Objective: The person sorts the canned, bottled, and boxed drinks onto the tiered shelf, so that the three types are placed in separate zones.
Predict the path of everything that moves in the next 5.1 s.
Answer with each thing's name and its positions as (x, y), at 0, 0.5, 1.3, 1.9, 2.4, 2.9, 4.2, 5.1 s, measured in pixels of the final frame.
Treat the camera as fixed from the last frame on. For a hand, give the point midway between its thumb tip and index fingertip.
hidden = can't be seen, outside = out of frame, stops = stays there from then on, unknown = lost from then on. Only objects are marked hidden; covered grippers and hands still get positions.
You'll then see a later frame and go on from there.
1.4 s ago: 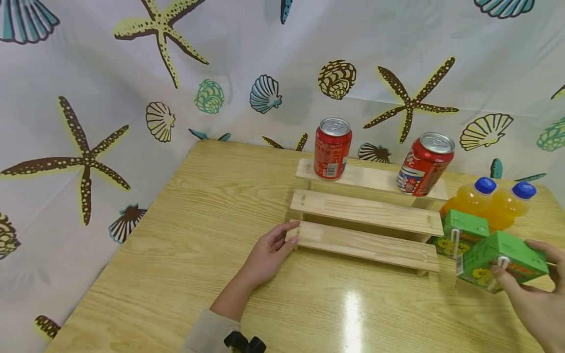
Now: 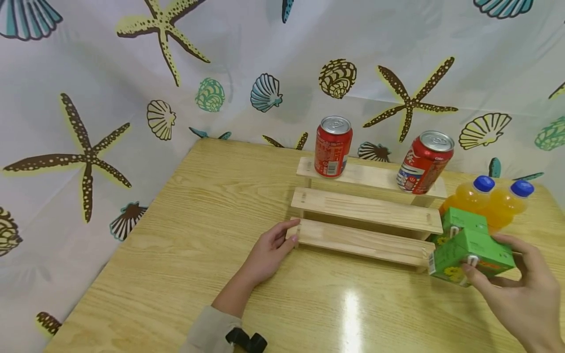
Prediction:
green juice box: (471, 256) (453, 251) (432, 238) (415, 233) (401, 228) (385, 225) (367, 215) (347, 194)
right hand: (446, 244) (430, 240) (408, 227) (391, 221) (379, 217) (363, 213) (347, 204) (328, 184)

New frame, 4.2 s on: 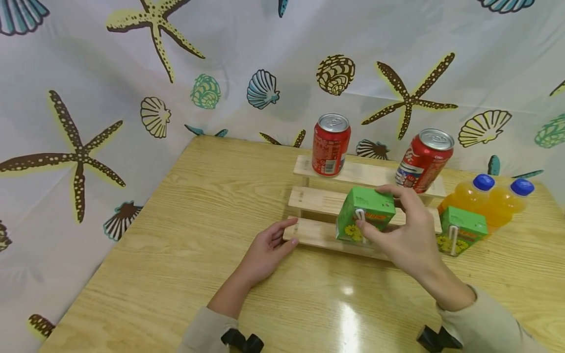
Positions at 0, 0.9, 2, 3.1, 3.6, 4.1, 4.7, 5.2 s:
green juice box: (365, 215) (345, 193) (328, 182) stops
right hand: (345, 203) (326, 183) (308, 174) (302, 174) (300, 175) (309, 177) (332, 195) (346, 206)

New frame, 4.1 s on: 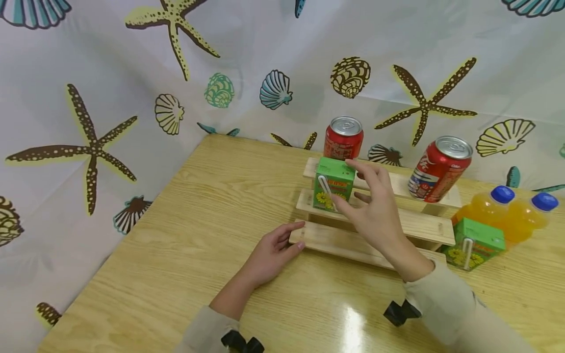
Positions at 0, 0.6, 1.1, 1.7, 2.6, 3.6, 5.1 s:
right hand: (318, 180) (342, 199) (356, 211) (363, 218) (388, 226) (409, 234) (443, 239)

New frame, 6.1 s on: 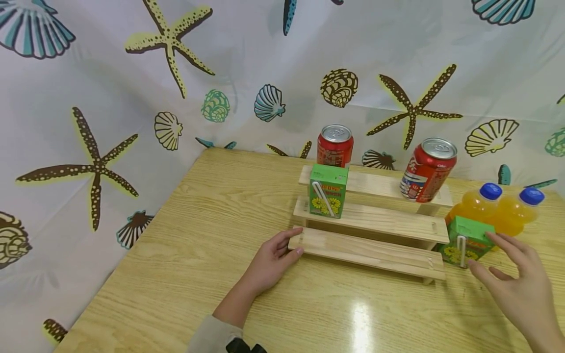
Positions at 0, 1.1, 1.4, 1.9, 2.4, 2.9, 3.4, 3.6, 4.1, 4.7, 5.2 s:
green juice box: (467, 241) (464, 241) (465, 241) (465, 241) (469, 240) (481, 235) (487, 234) (489, 232) (483, 222) (458, 217) (444, 213)
right hand: (443, 238) (432, 229) (432, 227) (435, 228) (439, 225) (451, 220) (460, 218) (463, 216) (462, 206) (440, 203) (422, 209)

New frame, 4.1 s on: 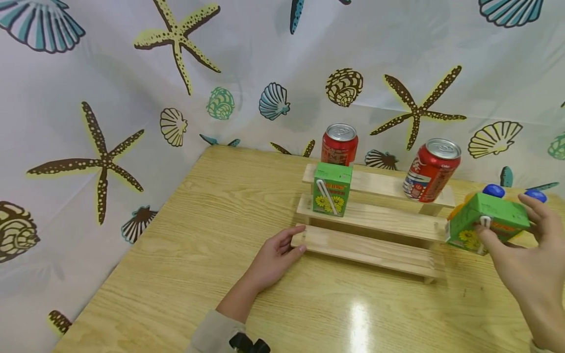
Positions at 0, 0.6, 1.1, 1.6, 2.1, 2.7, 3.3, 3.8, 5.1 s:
green juice box: (486, 223) (461, 217) (447, 213) (437, 210) (428, 209) stops
right hand: (464, 207) (442, 203) (424, 209) (417, 209) (408, 207) (406, 206) (403, 206) (407, 207) (422, 220)

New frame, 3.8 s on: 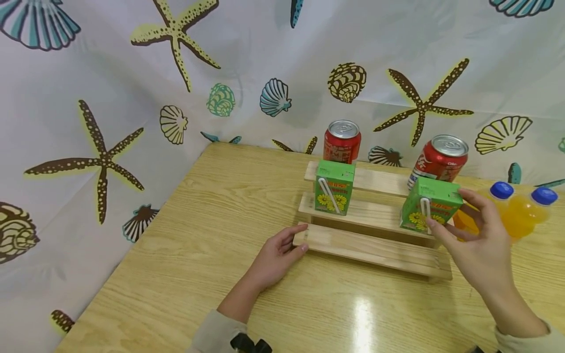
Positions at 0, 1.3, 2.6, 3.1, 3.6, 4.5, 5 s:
right hand: (412, 205) (427, 219) (440, 229) (449, 230) (457, 231) (471, 232) (474, 228)

